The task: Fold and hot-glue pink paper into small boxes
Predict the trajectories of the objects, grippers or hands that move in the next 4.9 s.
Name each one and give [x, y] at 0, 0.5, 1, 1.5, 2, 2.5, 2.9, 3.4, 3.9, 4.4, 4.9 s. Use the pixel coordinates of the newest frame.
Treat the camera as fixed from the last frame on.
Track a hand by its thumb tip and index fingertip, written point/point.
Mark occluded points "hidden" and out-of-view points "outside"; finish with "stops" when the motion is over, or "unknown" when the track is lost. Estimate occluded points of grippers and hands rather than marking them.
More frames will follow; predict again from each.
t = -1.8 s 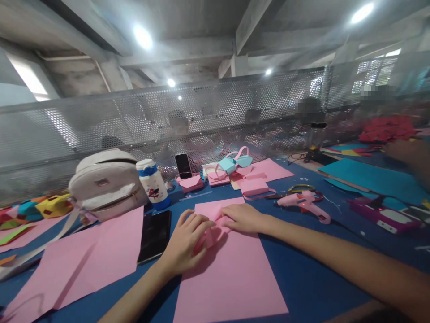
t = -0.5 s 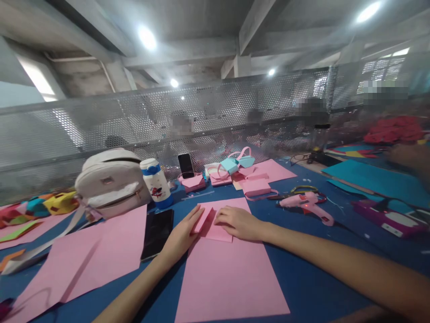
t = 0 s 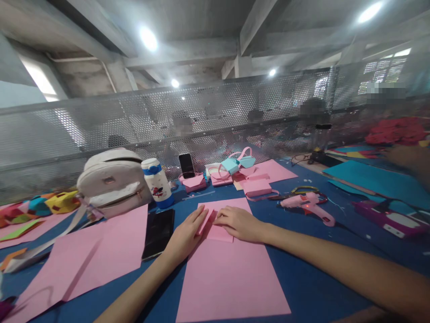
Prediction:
small folded pink paper box: [216, 228] [225, 245] [219, 242] [220, 231] stops
left hand: [199, 229]/[210, 210] [210, 234]/[220, 220] [208, 227]/[216, 221] [209, 231]/[216, 227] [209, 235]/[215, 230] [210, 234]/[216, 231] [206, 237]/[219, 231] [209, 237]/[217, 230] [212, 238]/[212, 226] [216, 240]/[212, 233] [214, 241]/[217, 230]
right hand: [223, 226]/[213, 226] [225, 207]/[221, 208] [219, 225]/[213, 213] [225, 224]/[216, 209] stops

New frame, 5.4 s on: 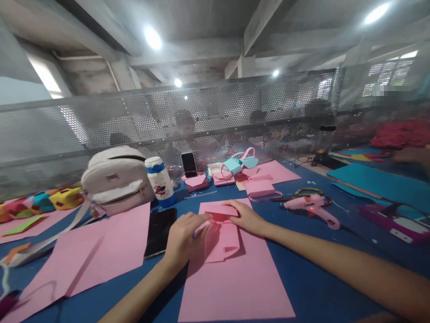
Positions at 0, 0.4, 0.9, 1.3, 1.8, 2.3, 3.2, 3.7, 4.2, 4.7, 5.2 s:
small folded pink paper box: [220, 233] [225, 221] [224, 220] [216, 214] [217, 220] [217, 222] [217, 222] [219, 224] [217, 220] stops
left hand: [208, 223]/[213, 220] [206, 221]/[205, 201] [207, 222]/[206, 209] [201, 220]/[205, 211] [208, 225]/[209, 209] [211, 228]/[214, 216] [211, 228]/[215, 216] [213, 230]/[218, 220] [208, 226]/[212, 215] stops
right hand: [231, 218]/[221, 206] [223, 209]/[218, 206] [222, 215]/[217, 208] [220, 217]/[217, 216] [217, 225]/[216, 233] [213, 232]/[211, 229] [213, 235]/[213, 233] [214, 238]/[213, 234] [212, 234]/[209, 227] [213, 234]/[211, 231] [217, 235]/[215, 226]

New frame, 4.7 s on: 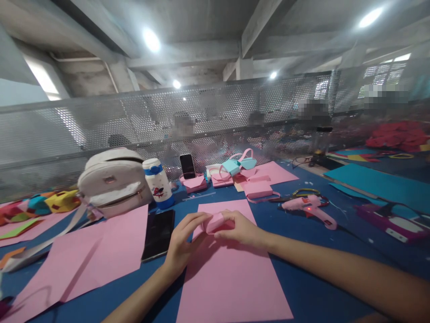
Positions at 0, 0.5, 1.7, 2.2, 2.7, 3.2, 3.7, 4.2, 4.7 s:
left hand: [208, 229]/[212, 218] [206, 228]/[210, 217] [204, 226]/[210, 223] [204, 226]/[207, 227] [205, 227]/[209, 230] [204, 227]/[207, 234] [212, 231]/[213, 224] [207, 229]/[209, 216] [205, 227]/[206, 216]
right hand: [211, 236]/[209, 232] [215, 237]/[213, 228] [216, 220]/[218, 221] [217, 219]/[221, 222] [217, 221]/[216, 224] [220, 215]/[219, 220] [216, 226]/[216, 228] [217, 224]/[219, 226] [219, 219]/[221, 222]

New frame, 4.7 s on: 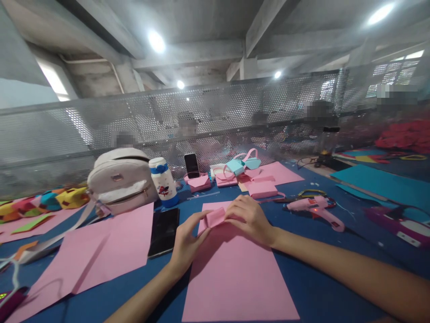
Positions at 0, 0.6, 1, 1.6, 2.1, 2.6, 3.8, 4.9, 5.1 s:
small folded pink paper box: [216, 217] [217, 215] [216, 215] [215, 214] [219, 212] [220, 212] [219, 215] [234, 246] [233, 248]
left hand: [210, 226]/[212, 214] [209, 223]/[212, 211] [208, 221]/[209, 211] [206, 222]/[208, 211] [217, 232]/[209, 225] [219, 233]/[220, 232] [215, 231]/[220, 235] [216, 229]/[217, 235] [217, 230]/[216, 235]
right hand: [225, 217]/[226, 221] [226, 214]/[228, 217] [228, 211]/[227, 212] [229, 213]/[226, 215] [229, 209]/[226, 214] [225, 225]/[221, 230] [222, 227]/[222, 227] [232, 207]/[227, 214] [230, 218]/[229, 227]

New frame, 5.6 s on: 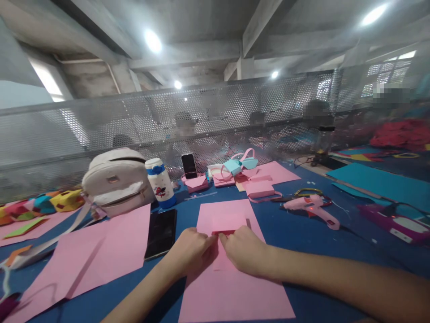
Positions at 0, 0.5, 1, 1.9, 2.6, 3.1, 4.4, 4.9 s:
small folded pink paper box: [222, 240] [221, 242] [222, 242] [231, 240] [232, 243] [222, 229] [219, 213] [215, 221]
left hand: [212, 242]/[209, 248] [214, 244]/[209, 251] [213, 244]/[208, 252] [212, 238]/[210, 245] [212, 237]/[216, 240] [205, 218]/[209, 216] [205, 221]/[204, 213] [204, 222]/[212, 215]
right hand: [232, 249]/[230, 250] [229, 246]/[225, 245] [240, 257]/[238, 259] [229, 207]/[220, 208] [237, 236]/[212, 220] [230, 218]/[216, 199] [228, 198]/[221, 201] [220, 217]/[219, 220]

